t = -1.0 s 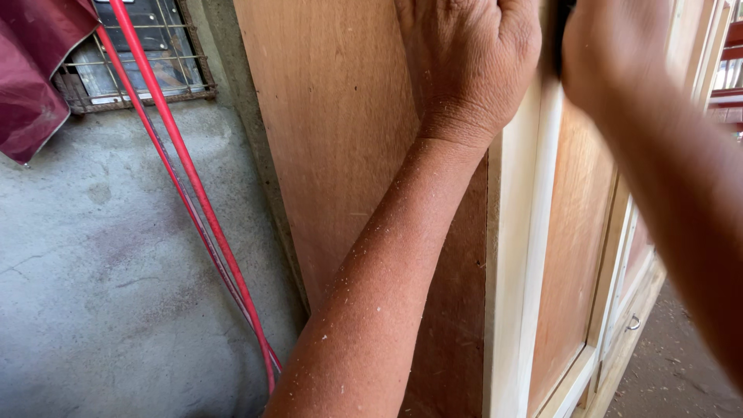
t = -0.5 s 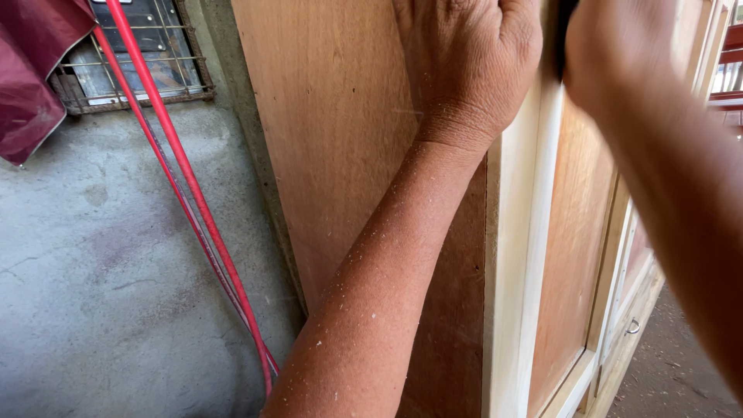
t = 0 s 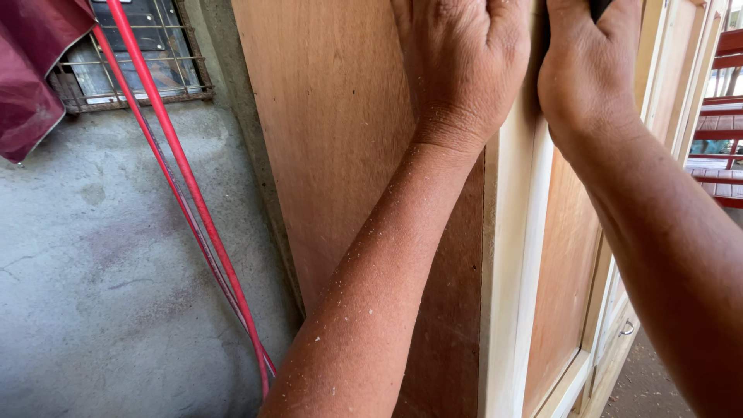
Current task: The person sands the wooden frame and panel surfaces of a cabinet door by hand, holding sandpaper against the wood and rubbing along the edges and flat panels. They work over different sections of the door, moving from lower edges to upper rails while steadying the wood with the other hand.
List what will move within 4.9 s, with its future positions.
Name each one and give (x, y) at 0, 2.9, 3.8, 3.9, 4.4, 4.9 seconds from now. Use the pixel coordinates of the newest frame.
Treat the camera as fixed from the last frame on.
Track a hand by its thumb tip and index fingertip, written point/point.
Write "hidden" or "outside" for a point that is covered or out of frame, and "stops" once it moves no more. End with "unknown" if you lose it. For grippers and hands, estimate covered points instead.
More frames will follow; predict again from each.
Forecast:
yellow-backed sandpaper sheet: (599, 9) hidden outside outside (485, 83) (494, 150)
right hand: outside/(542, 4) (548, 50)/(543, 42) outside outside outside outside

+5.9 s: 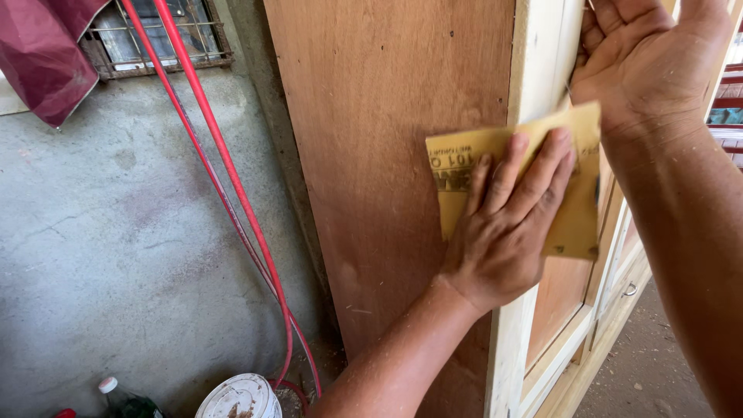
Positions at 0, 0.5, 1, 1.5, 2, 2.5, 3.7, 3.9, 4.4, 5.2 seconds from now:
yellow-backed sandpaper sheet: (517, 186) (518, 187) (515, 230) (512, 231) (502, 247) (508, 270) (509, 336) (513, 178) (515, 172) (504, 95)
left hand: (541, 177)/(589, 112) (533, 183)/(582, 121) (547, 222)/(579, 165) (533, 230)/(562, 177) (535, 240)/(555, 189) (535, 270)/(557, 228) (540, 339)/(560, 309) (563, 225)/(555, 167) (543, 178)/(560, 124) (551, 131)/(557, 63)
right hand: outside outside outside/(626, 10) outside/(623, 7) (723, 18)/(619, 22) (699, 37)/(600, 32) (704, 33)/(600, 56) (701, 32)/(605, 44) (736, 9)/(607, 25) (692, 35)/(601, 47)

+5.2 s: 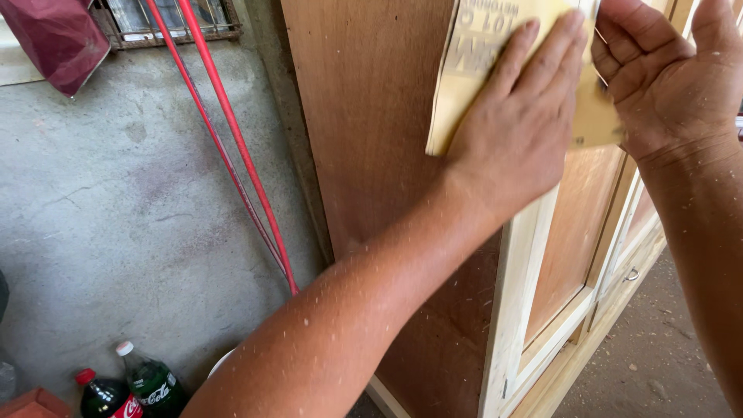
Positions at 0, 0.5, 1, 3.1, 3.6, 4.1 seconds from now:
yellow-backed sandpaper sheet: (517, 72) (500, 151) (491, 211) (523, 277) (495, 297) (493, 272)
left hand: (563, 110)/(573, 38) (507, 236)/(513, 193) (524, 266)/(538, 213) (537, 320)/(564, 301) (508, 360)/(512, 322) (515, 331)/(521, 285)
right hand: (717, 12)/(620, 23) (712, 10)/(632, 50) (678, 71)/(633, 101) unknown

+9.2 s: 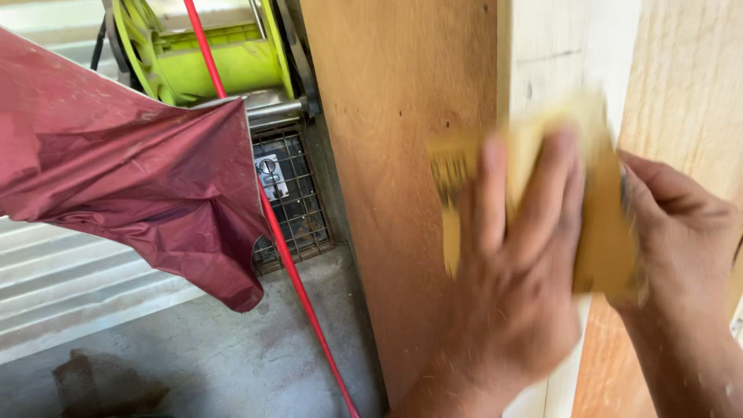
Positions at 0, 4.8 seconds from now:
right hand: (616, 166)/(605, 164) outside

